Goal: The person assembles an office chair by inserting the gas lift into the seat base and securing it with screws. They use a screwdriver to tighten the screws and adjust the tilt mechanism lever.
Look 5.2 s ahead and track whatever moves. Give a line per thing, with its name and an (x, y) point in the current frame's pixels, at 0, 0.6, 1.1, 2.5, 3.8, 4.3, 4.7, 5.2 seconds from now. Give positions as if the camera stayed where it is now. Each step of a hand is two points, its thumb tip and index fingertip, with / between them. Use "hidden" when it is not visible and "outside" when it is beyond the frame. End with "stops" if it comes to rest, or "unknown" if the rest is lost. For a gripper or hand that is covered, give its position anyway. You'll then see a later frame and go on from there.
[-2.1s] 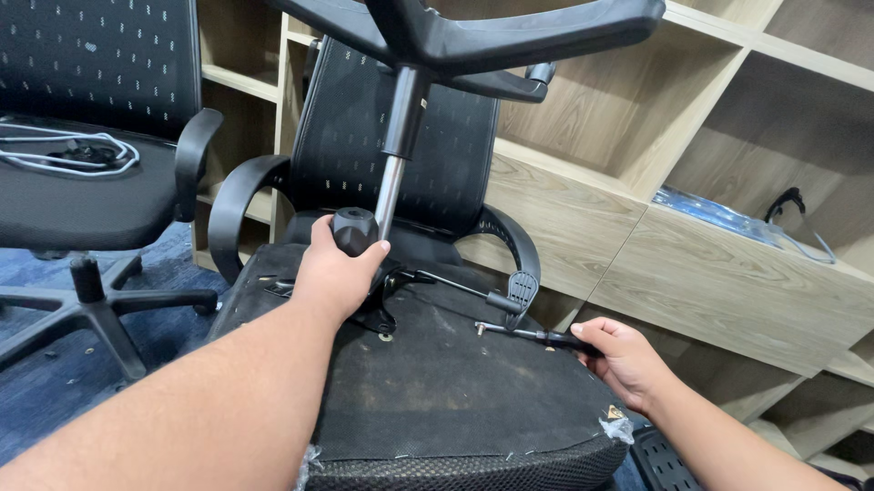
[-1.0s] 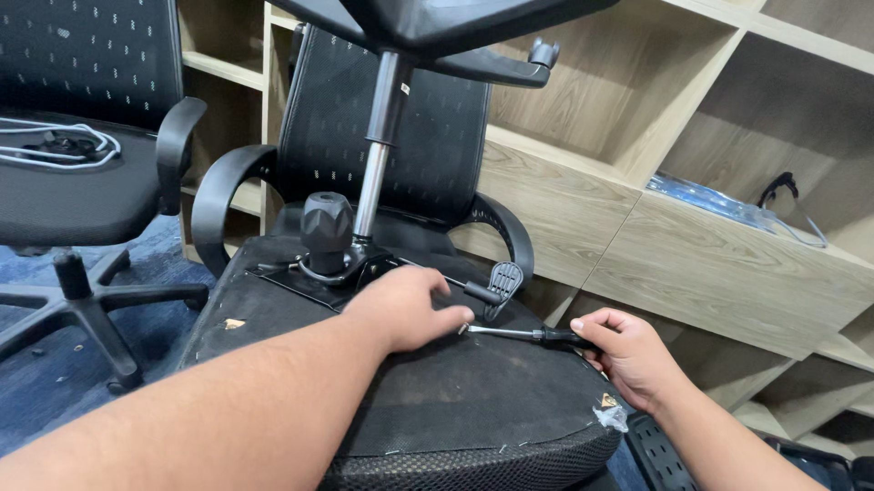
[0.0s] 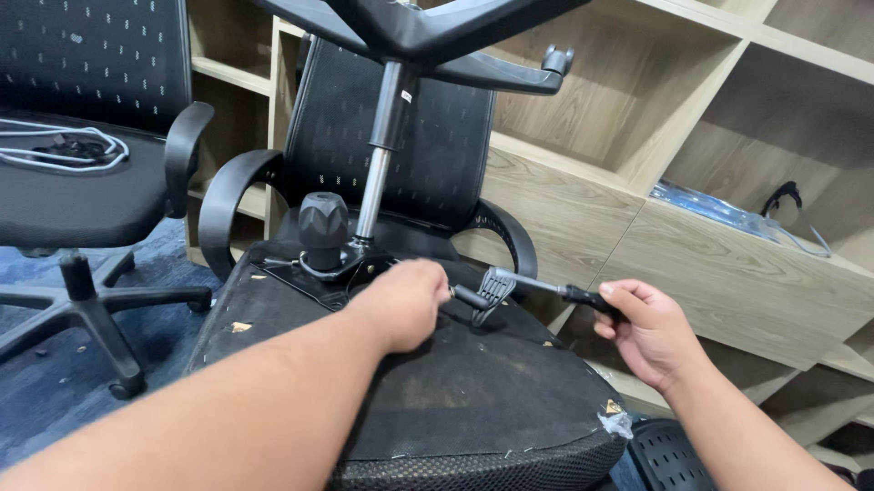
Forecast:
black-handled screwdriver: (564, 291) (482, 263) (456, 279) (490, 282) (488, 261) stops
chair base with gas lift and tilt mechanism: (381, 157) (375, 158) (370, 158) (387, 164) (435, 172) stops
small metal screw: hidden hidden hidden (303, 204) (394, 228) (382, 251) (373, 268) (362, 290)
left hand: (442, 292)/(438, 293) (449, 307)/(442, 310) (448, 311)/(442, 308) (306, 208)/(313, 213) (401, 229)/(407, 238) (320, 264)/(298, 258) (366, 296)/(358, 297) (360, 291)/(355, 293)
right hand: (608, 288)/(605, 294) (527, 270)/(512, 259) (473, 314)/(465, 284) (488, 317)/(472, 292) (457, 285)/(463, 248) (457, 287)/(460, 252) stops

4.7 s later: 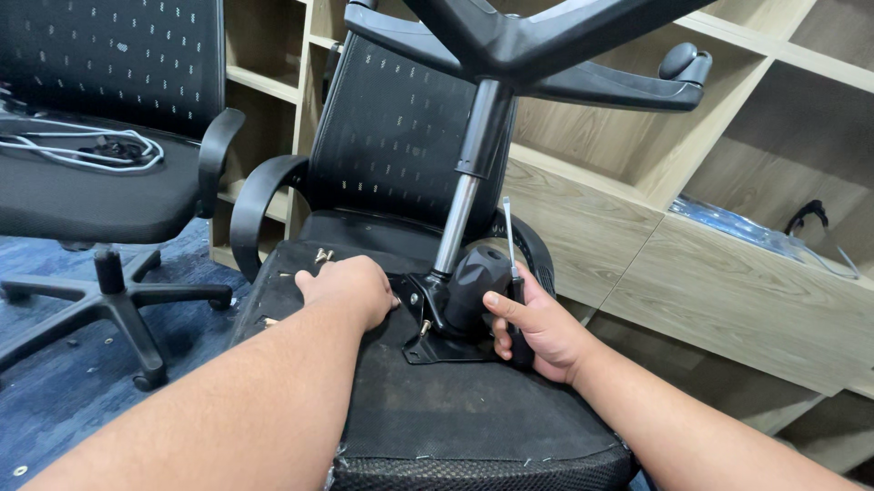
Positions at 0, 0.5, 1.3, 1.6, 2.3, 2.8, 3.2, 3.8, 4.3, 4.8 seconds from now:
small metal screw: (409, 276) (398, 296) (394, 291) stops
small metal screw: (320, 255) (320, 255) (320, 255) (320, 255) hidden hidden hidden hidden (392, 296) (391, 290)
small metal screw: (328, 256) (328, 256) (328, 256) hidden hidden hidden hidden hidden (400, 303) (402, 301)
left hand: (393, 302)/(384, 303) (387, 297)/(381, 299) (381, 294)/(371, 289) (378, 272)/(371, 267) (319, 260)/(322, 240) (327, 288)/(332, 289) (354, 320)/(357, 319) (375, 320)/(368, 319) (389, 303)/(379, 259) (355, 289)/(352, 288)

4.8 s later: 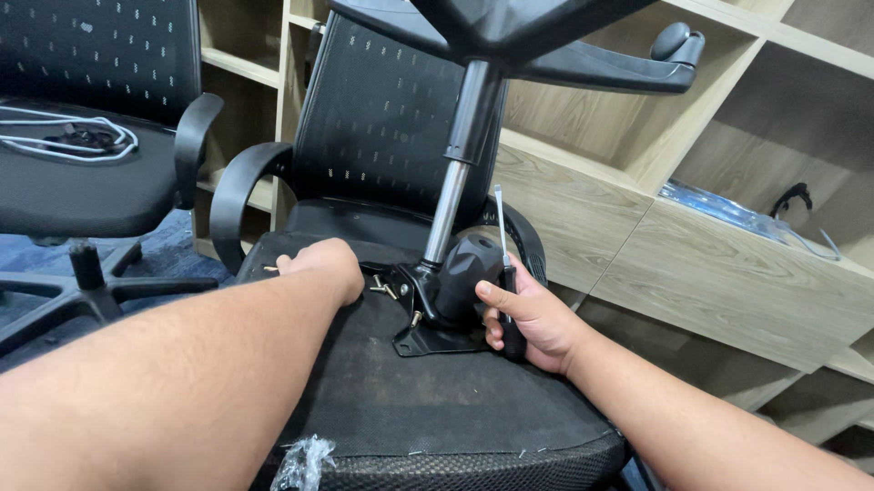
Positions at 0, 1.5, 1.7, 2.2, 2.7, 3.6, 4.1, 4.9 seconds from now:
black-handled screwdriver: (505, 265) (507, 264) (507, 264) (507, 263) (506, 262) (529, 262) (512, 272) (509, 276)
small metal screw: (415, 319) hidden hidden hidden (402, 287) (387, 298) hidden hidden
left hand: (342, 280)/(339, 279) (416, 329)/(419, 318) (419, 334)/(408, 321) (401, 294)/(372, 278) (398, 289)/(395, 286) (356, 260)/(357, 254) (419, 322)/(391, 319) (399, 320)/(382, 314)
right hand: (478, 287)/(476, 256) (479, 287)/(479, 253) (479, 287)/(478, 254) (478, 286)/(476, 257) (478, 285)/(478, 252) (532, 268)/(503, 248) (501, 284)/(498, 279) (501, 287)/(489, 277)

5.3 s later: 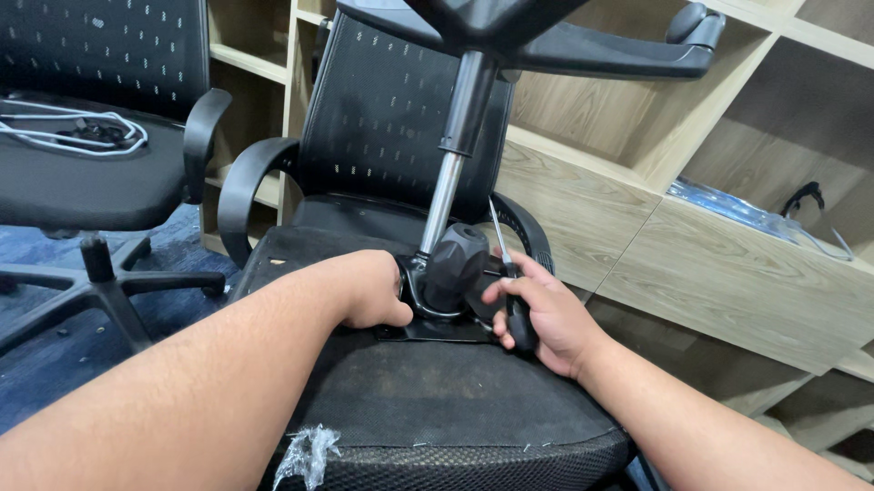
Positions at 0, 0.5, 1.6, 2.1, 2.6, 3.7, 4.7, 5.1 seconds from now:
black-handled screwdriver: (508, 267) (513, 238) (533, 268) (559, 291) (544, 312) (540, 320) stops
left hand: (401, 318)/(384, 311) (389, 324)/(370, 315) (372, 328)/(376, 321) (378, 319)/(368, 321) (376, 315)/(371, 317) (367, 314)/(357, 316) stops
right hand: (507, 281)/(493, 252) (530, 271)/(528, 257) (568, 241)/(551, 244) (553, 263)/(545, 277) (529, 269)/(517, 281) (523, 272)/(508, 277) stops

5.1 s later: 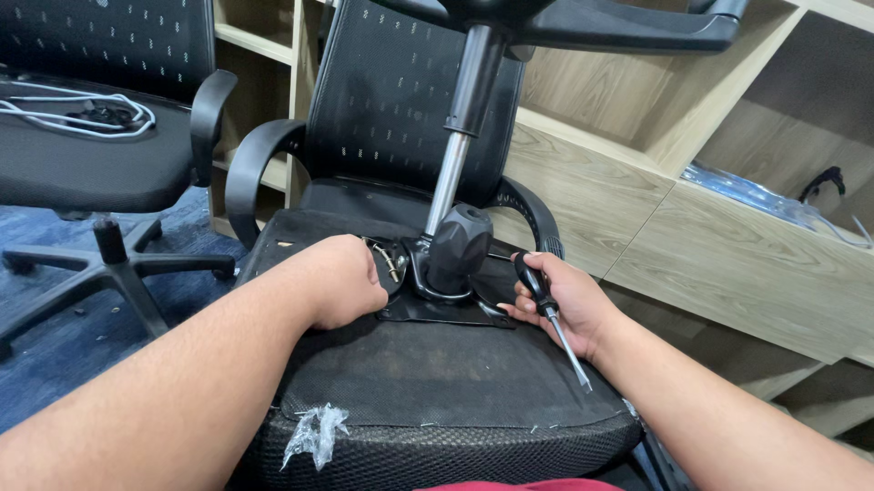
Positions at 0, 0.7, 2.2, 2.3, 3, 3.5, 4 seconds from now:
black-handled screwdriver: (548, 310) (552, 312) (552, 311) (553, 308) (584, 263) (462, 283) (381, 308)
left hand: (372, 298)/(361, 305) (386, 306)/(365, 301) (382, 302)/(370, 304) (380, 304)/(366, 308) (331, 274)/(345, 272) (244, 363)/(240, 314) (240, 379)/(231, 368)
right hand: (529, 256)/(517, 266) (532, 259)/(528, 276) (535, 258)/(518, 262) (538, 259)/(521, 265) (633, 230)/(622, 245) (543, 244)/(548, 226) (477, 281)/(482, 230)

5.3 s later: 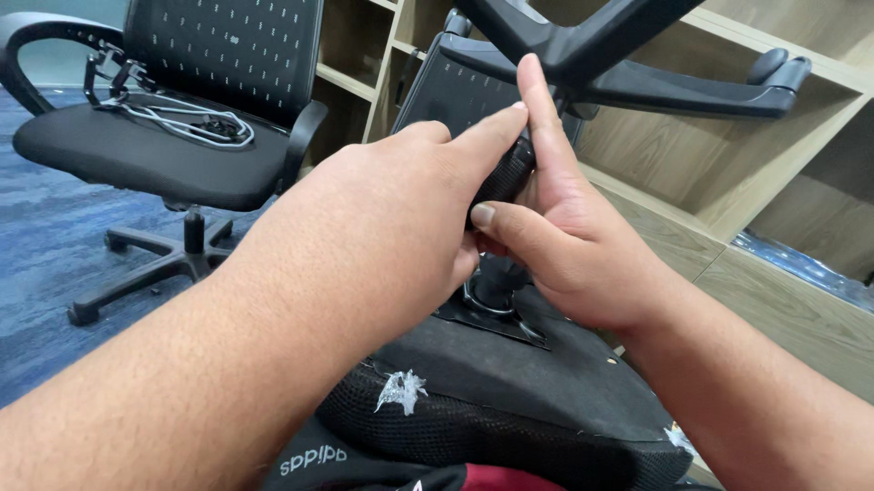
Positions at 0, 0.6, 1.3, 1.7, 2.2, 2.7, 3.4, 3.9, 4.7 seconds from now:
black-handled screwdriver: (500, 184) (449, 197) (366, 219) (366, 229) (391, 239) (376, 234) (368, 233) (376, 228) (383, 236)
chair base with gas lift and tilt mechanism: (563, 116) (563, 116) (491, 165) stops
left hand: (470, 262)/(510, 107) (452, 231)/(491, 110) (389, 117)/(425, 97) (397, 135)/(393, 85) (436, 159)/(449, 90) (418, 151)/(420, 96) (464, 107)/(452, 118) (430, 120)/(434, 104) (417, 79)/(421, 120)
right hand: (486, 213)/(531, 64) (493, 236)/(507, 141) (484, 326)/(514, 265) (513, 315)/(532, 284) stops

